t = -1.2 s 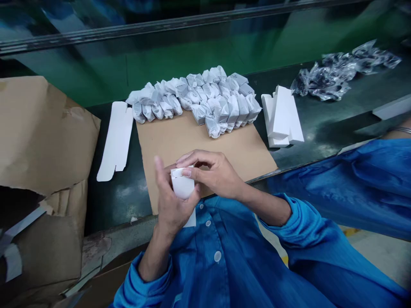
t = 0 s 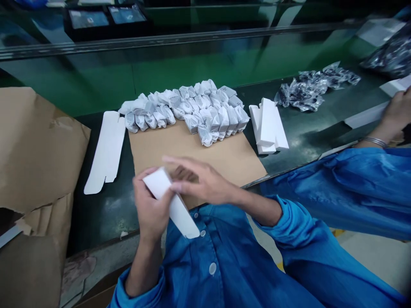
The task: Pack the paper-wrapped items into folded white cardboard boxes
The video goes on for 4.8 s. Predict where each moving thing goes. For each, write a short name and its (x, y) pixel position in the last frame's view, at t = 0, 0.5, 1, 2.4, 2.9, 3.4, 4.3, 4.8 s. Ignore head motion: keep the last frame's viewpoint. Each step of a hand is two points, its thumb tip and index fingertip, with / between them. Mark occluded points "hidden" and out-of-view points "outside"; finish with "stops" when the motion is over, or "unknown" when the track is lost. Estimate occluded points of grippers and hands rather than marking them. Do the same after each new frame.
white cardboard box: (170, 202) (164, 197) (147, 192) (143, 199) (144, 194) (292, 130) (288, 128) (288, 128)
white cardboard box: hidden hidden hidden (112, 150) (112, 150) (97, 149) (179, 189) (329, 179)
paper-wrapped item: hidden (183, 129) (185, 138) hidden hidden hidden hidden hidden
left hand: (174, 181)/(155, 169) (148, 192)/(161, 173) (166, 197)/(161, 174) (176, 194)/(187, 190) unknown
right hand: (172, 180)/(162, 157) (185, 138)/(173, 136) (183, 134)/(175, 133) (184, 185)/(179, 168) (173, 181)/(174, 161) (302, 90)/(286, 89) (196, 194)/(188, 165) (210, 180)/(200, 188)

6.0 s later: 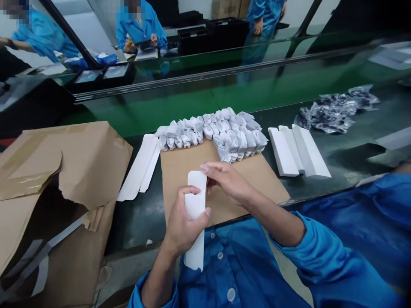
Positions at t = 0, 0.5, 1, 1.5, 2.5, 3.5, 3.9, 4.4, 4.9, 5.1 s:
white cardboard box: (195, 219) (192, 214) (188, 214) (183, 213) (192, 199) (300, 146) (269, 152) stops
white cardboard box: hidden hidden hidden hidden (150, 166) (152, 159) (145, 162) (203, 211) (218, 205) (216, 204)
paper-wrapped item: hidden hidden (173, 131) (214, 174) (226, 198) hidden hidden hidden hidden hidden
left hand: (203, 207)/(194, 192) (204, 206)/(178, 175) (176, 178)/(174, 176) (182, 216)/(200, 205) (201, 207)/(221, 207) (154, 176)/(150, 172) (144, 173)/(143, 174) (177, 206)/(169, 195) (187, 206)/(188, 200) (180, 201)/(181, 194)
right hand: (203, 166)/(204, 179) (193, 196)/(187, 194) (175, 138)/(170, 130) (215, 173)/(212, 165) (232, 199)/(223, 191) (309, 114)/(296, 111) (193, 186)/(186, 171) (209, 218)/(201, 205) (215, 212)/(208, 191) (219, 200)/(212, 189)

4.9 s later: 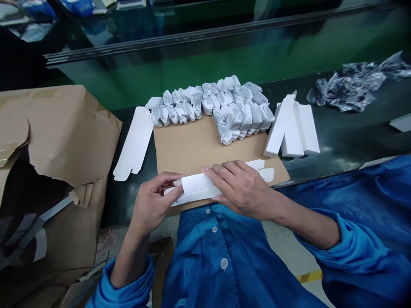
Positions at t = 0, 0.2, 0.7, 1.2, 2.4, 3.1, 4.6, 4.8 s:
white cardboard box: (215, 184) (213, 183) (192, 197) (193, 199) (183, 184) (176, 175) (175, 190) (173, 191)
paper-wrapped item: hidden hidden hidden hidden (196, 101) (232, 164) (207, 181) (203, 181)
paper-wrapped item: hidden hidden hidden hidden (189, 93) (191, 161) stops
left hand: (182, 185)/(184, 179) (175, 179)/(175, 172) (200, 182)/(181, 161) (201, 187)/(190, 170) (172, 155)/(154, 147) (195, 189)/(192, 177) (196, 188)/(210, 178) (195, 184)/(209, 174)
right hand: (212, 191)/(205, 169) (217, 179)/(210, 167) (196, 190)/(189, 170) (192, 169)/(193, 165) (191, 94)/(189, 79) (235, 171)/(230, 165) (211, 187)/(210, 164) (207, 188)/(206, 164)

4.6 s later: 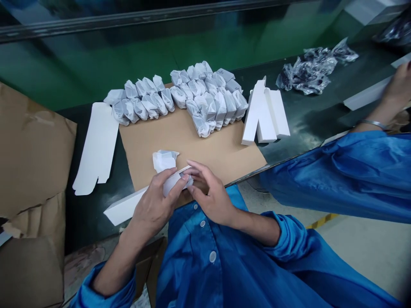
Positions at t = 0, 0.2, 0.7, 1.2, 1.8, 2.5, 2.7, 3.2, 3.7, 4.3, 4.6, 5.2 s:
white cardboard box: (146, 198) (141, 200) (153, 209) (282, 112) (284, 102) hidden hidden hidden hidden hidden hidden hidden
white cardboard box: (96, 148) (96, 148) (96, 148) (96, 142) (153, 161) (195, 185) (196, 181) (179, 159) (164, 209) (167, 207) (168, 220) (144, 187)
paper-wrapped item: (165, 160) (165, 160) (165, 160) (165, 160) (165, 160) (165, 160) (165, 160) (165, 160) (165, 160) (165, 160) (165, 160) (177, 150)
left hand: (176, 189)/(188, 176) (174, 184)/(183, 174) (185, 189)/(196, 182) (117, 171)/(115, 162) (153, 203)/(87, 176) (159, 193)/(161, 188) (156, 188)/(161, 182) (161, 228)/(108, 174) (181, 198)/(160, 180) (184, 195)/(131, 171) (183, 208)/(162, 179) (131, 178)/(105, 161)
right hand: (191, 185)/(187, 161) (187, 188)/(183, 162) (181, 178)/(176, 151) (278, 74)/(279, 68) (167, 185)/(167, 179) (201, 194)/(189, 172) (200, 186)/(191, 167) (201, 175)/(199, 152) (176, 172)/(161, 162) (161, 185)/(159, 182) (169, 207)/(162, 204) (168, 157)/(171, 145)

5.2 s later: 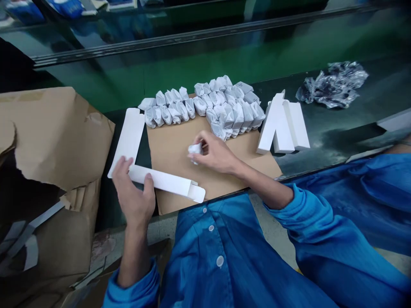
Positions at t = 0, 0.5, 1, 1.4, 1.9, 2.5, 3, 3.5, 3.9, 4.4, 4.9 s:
white cardboard box: (163, 181) (161, 179) (157, 182) (151, 190) (154, 190) (299, 120) (293, 124) stops
white cardboard box: (128, 141) (128, 141) (128, 141) (128, 141) (128, 141) (130, 135) (179, 149) (194, 181) (210, 178) (187, 160) (187, 198)
paper-wrapped item: (195, 151) (222, 161) (195, 175) (192, 173) hidden hidden hidden hidden hidden hidden hidden
left hand: (154, 172)/(136, 155) (188, 180)/(197, 168) (184, 187)/(195, 189) (184, 186)/(195, 182) (187, 183)/(196, 181) (142, 154)/(133, 161) (193, 199)/(187, 182) (170, 185)/(175, 178) (179, 183)/(180, 176) (186, 182)/(151, 153) (198, 188)/(189, 170)
right hand: (187, 157)/(190, 147) (227, 168)/(225, 155) (202, 177)/(191, 168) (198, 178)/(190, 156) (190, 175)/(181, 155) (327, 82)/(312, 72) (181, 166)/(178, 161) (203, 194)/(194, 165) (213, 184)/(201, 166) (204, 173)/(204, 150) (203, 146)/(196, 149)

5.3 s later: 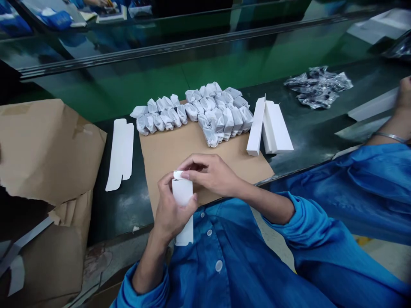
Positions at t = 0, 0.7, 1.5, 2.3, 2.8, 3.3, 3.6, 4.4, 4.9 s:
white cardboard box: (256, 127) (256, 127) (256, 127) (256, 127) (256, 127) (256, 127) (256, 127) (256, 127) (268, 125)
white cardboard box: (184, 208) (184, 211) (161, 191) (167, 186) (171, 187) (171, 190) (170, 187) (314, 120) (302, 121)
paper-wrapped item: hidden hidden hidden (174, 92) (228, 164) (209, 183) hidden hidden hidden
left hand: (194, 194)/(177, 173) (196, 198)/(176, 169) (147, 187)/(135, 174) (188, 190)/(189, 169) (189, 191)/(207, 191) (188, 194)/(205, 194) (189, 191)/(204, 187) (174, 174)/(160, 151) (278, 163)/(284, 138)
right hand: (178, 175)/(178, 173) (185, 190)/(178, 189) (192, 200)/(179, 177) (175, 83)/(169, 71) (234, 173)/(226, 160) (216, 186)/(205, 181) (204, 188)/(195, 172) (306, 85)/(290, 84) (291, 133)/(287, 121)

